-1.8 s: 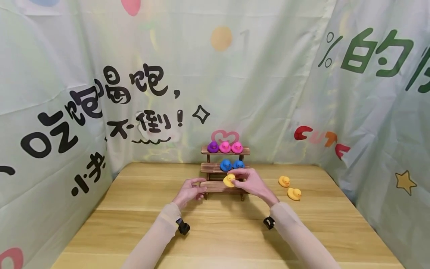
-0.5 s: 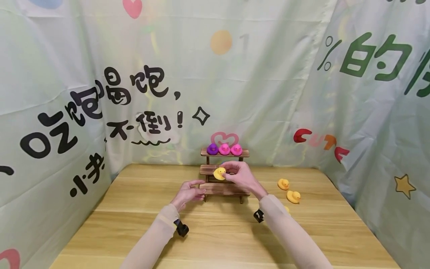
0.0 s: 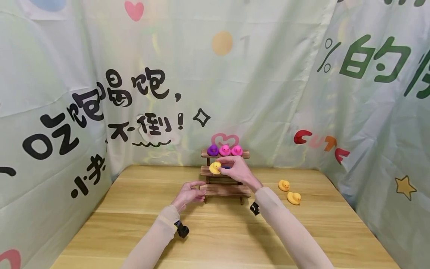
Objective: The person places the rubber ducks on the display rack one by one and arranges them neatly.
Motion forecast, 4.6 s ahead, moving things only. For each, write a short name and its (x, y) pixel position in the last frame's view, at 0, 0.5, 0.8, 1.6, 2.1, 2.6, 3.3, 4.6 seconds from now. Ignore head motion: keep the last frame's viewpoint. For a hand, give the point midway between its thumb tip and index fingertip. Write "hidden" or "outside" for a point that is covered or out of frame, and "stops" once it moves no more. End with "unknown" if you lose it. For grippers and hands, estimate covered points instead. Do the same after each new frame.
right hand: (219, 166) (217, 162) (216, 163) (216, 168) (216, 168) (218, 164) (235, 173) (270, 192)

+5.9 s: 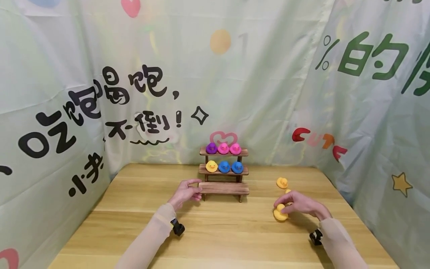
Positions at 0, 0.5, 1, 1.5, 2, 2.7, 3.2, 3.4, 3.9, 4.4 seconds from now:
yellow rubber duck: (280, 213) (272, 206) (263, 199) (258, 195) (249, 193) (238, 193) (230, 192) (226, 192) (220, 188) (212, 187)
right hand: (282, 211) (273, 204) (268, 198) (263, 193) (252, 192) (241, 193) (232, 193) (229, 192) (220, 188) (213, 187)

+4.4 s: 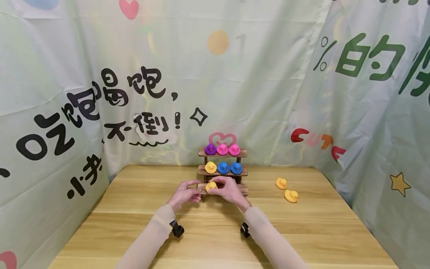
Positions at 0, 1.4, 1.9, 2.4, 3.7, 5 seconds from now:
right hand: (212, 188) (211, 188) (211, 187) (216, 187) (246, 186) (282, 180)

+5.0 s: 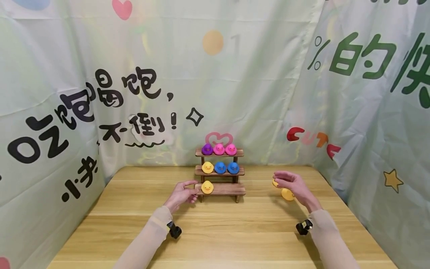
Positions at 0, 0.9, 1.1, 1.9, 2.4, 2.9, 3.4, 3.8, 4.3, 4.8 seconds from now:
yellow rubber duck: (288, 194) (288, 194) (288, 194) (284, 195) (284, 195) (278, 192) (267, 190) (258, 190) (244, 189) (235, 188)
right hand: (279, 178) (292, 187) (293, 190) (289, 195) (288, 195) (283, 191) (272, 189) (262, 189) (248, 187) (238, 186)

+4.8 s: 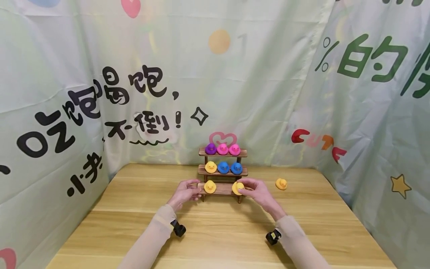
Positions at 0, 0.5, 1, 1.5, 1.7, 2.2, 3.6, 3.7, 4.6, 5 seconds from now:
yellow rubber duck: (238, 188) (227, 187) (223, 187) stops
right hand: (241, 187) (230, 186) (225, 186) (224, 187) (224, 187) (225, 187) (267, 175) (270, 175) (286, 180) (286, 182)

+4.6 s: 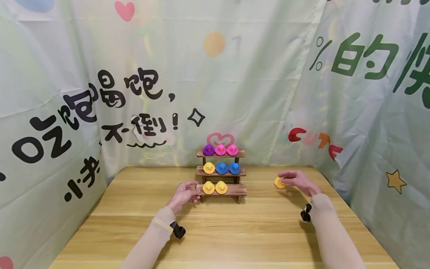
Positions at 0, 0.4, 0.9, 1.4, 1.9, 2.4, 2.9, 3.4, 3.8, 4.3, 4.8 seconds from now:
yellow rubber duck: (280, 183) (280, 183) (278, 186) (275, 186) (267, 184) (265, 185) (261, 186) (251, 186) (243, 189) (236, 189) (235, 189)
right hand: (284, 179) (284, 181) (282, 185) (279, 184) (271, 182) (268, 183) (264, 184) (254, 185) (247, 187) (239, 188) (237, 188)

